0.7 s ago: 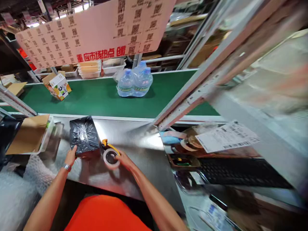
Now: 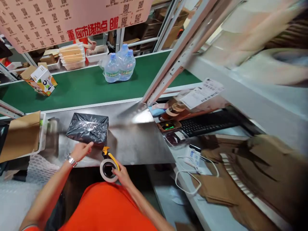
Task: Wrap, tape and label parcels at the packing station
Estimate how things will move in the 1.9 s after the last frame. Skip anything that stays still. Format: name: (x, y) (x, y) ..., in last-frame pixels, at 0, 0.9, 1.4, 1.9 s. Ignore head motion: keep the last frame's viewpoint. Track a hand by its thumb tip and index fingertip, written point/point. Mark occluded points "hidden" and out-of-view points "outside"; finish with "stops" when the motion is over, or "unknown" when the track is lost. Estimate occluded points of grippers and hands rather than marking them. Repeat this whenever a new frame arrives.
yellow tape dispenser with roll: (109, 167) (93, 168) (84, 167) hidden
right hand: (113, 168)/(110, 155) (96, 169)/(95, 158) (86, 165)/(82, 159) unknown

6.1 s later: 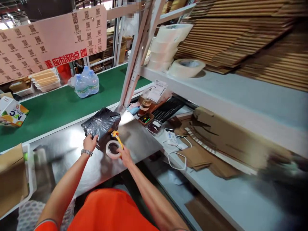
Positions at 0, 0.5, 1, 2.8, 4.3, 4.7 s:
black plastic-wrapped parcel: (102, 125) (101, 125) (103, 128) (112, 147) (68, 142) (63, 144)
yellow tape dispenser with roll: (114, 147) (89, 154) (133, 135) (135, 132) stops
white shipping label: (157, 91) (157, 91) (157, 91) (137, 112) hidden (96, 151)
left hand: (96, 135)/(94, 139) (96, 135)/(93, 138) (98, 134)/(83, 130) (97, 154)/(93, 149) (47, 150)/(47, 149) (60, 164)/(63, 170)
right hand: (117, 149)/(114, 144) (91, 156)/(90, 153) (134, 142)/(130, 135) (135, 113)/(137, 116) unknown

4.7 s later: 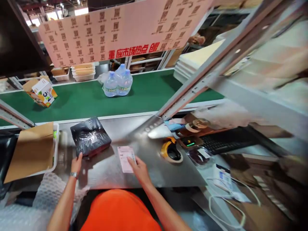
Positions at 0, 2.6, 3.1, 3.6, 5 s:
black plastic-wrapped parcel: (90, 137) (91, 145) (90, 143) (93, 144) (93, 144)
white shipping label: (127, 158) (113, 163) (86, 135) (86, 130) (88, 133)
left hand: (84, 155)/(83, 161) (106, 172)/(108, 170) (79, 138)/(83, 138) (81, 135)/(83, 136) (91, 149)/(89, 139)
right hand: (127, 159)/(126, 162) (115, 150)/(113, 160) (94, 132)/(96, 136) (94, 131)/(97, 133) unknown

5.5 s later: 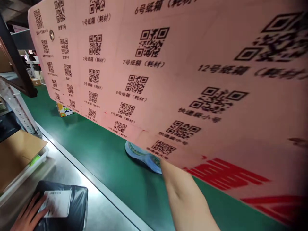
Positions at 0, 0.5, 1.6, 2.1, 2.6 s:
plastic-wrapped pack of water bottles: hidden hidden (140, 172) (148, 221) outside

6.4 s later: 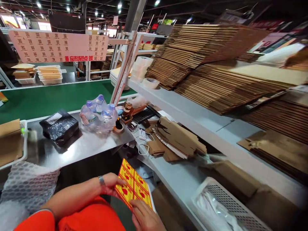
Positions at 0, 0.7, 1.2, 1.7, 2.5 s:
sheet of red and yellow stickers: (135, 187) (100, 175) (112, 171) (107, 167) (40, 174)
left hand: (128, 185)/(130, 189) (96, 168)/(97, 171) (101, 159)/(100, 167) (98, 153)/(92, 164) (32, 166)/(33, 177)

